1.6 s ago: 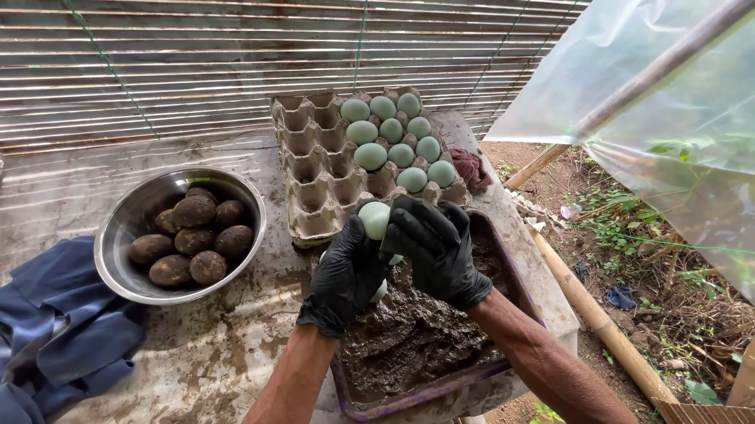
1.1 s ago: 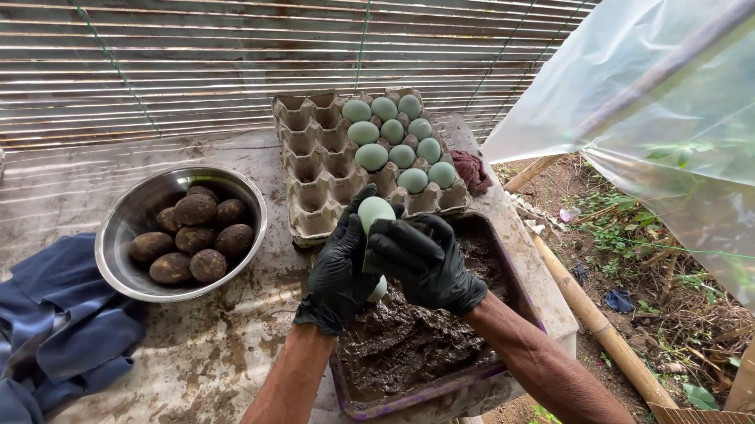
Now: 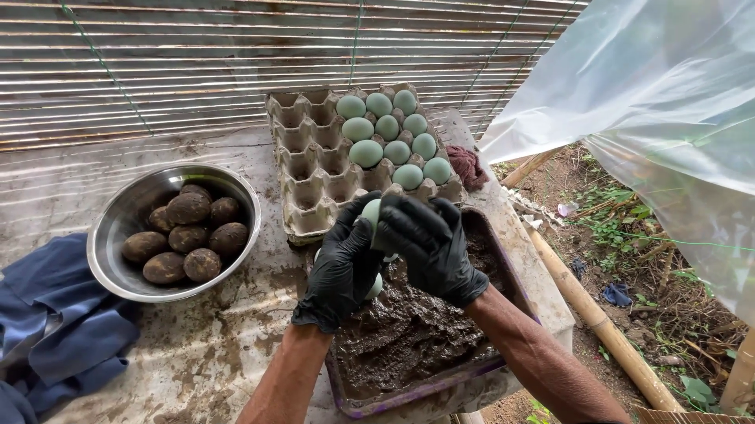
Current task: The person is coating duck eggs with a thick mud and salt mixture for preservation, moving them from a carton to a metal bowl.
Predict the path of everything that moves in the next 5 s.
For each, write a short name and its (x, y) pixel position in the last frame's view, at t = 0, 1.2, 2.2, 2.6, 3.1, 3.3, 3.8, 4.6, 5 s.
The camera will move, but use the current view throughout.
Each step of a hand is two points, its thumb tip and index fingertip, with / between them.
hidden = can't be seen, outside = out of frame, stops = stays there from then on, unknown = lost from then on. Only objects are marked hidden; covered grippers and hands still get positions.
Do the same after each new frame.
small dark sandpaper piece: (386, 224) (377, 232) (387, 217) (370, 239) (384, 225) (381, 233) (385, 223) (396, 208) (398, 210)
right hand: (408, 242)/(377, 226) (397, 243)/(364, 230) (410, 237)/(378, 217) (396, 255)/(361, 252) (414, 237)/(379, 230) (407, 246)/(371, 241) (407, 241)/(375, 228) (414, 234)/(384, 213) (417, 237)/(386, 214)

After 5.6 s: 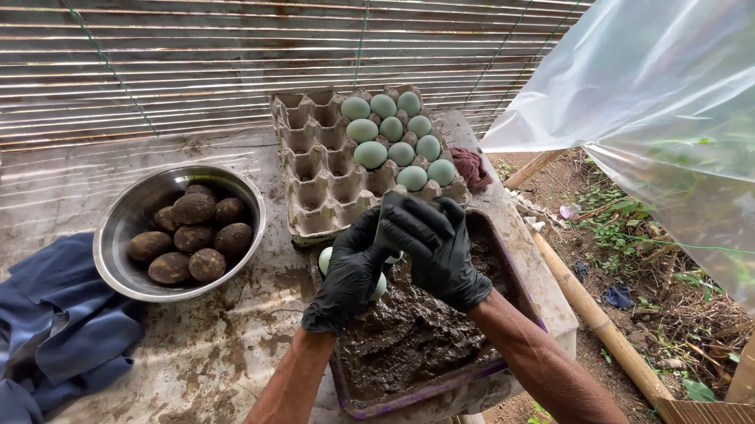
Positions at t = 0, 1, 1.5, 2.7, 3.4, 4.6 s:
small dark sandpaper piece: (390, 221) (396, 213) (380, 235) (397, 219) (387, 227) (392, 231)
left hand: (401, 226)/(396, 199) (386, 224)/(386, 196) (370, 221)/(375, 191) (387, 225)/(389, 199) (391, 213)/(382, 189) (367, 216)/(370, 198)
right hand: (414, 236)/(377, 222) (409, 238)/(387, 215) (397, 255)/(372, 241) (425, 243)/(390, 218) (412, 246)/(378, 227) (414, 248)/(386, 237)

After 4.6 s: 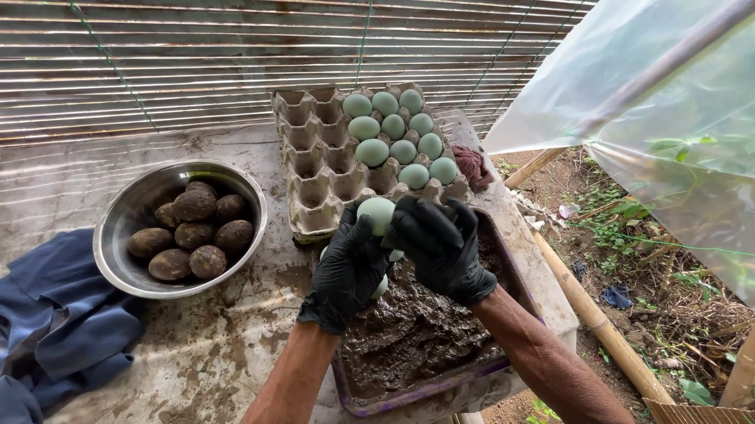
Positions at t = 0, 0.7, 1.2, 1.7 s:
small dark sandpaper piece: (393, 228) (391, 231) (388, 225) (381, 241)
right hand: (415, 246)/(387, 235) (413, 249)/(381, 232) (414, 241)/(382, 223) (405, 251)/(373, 246)

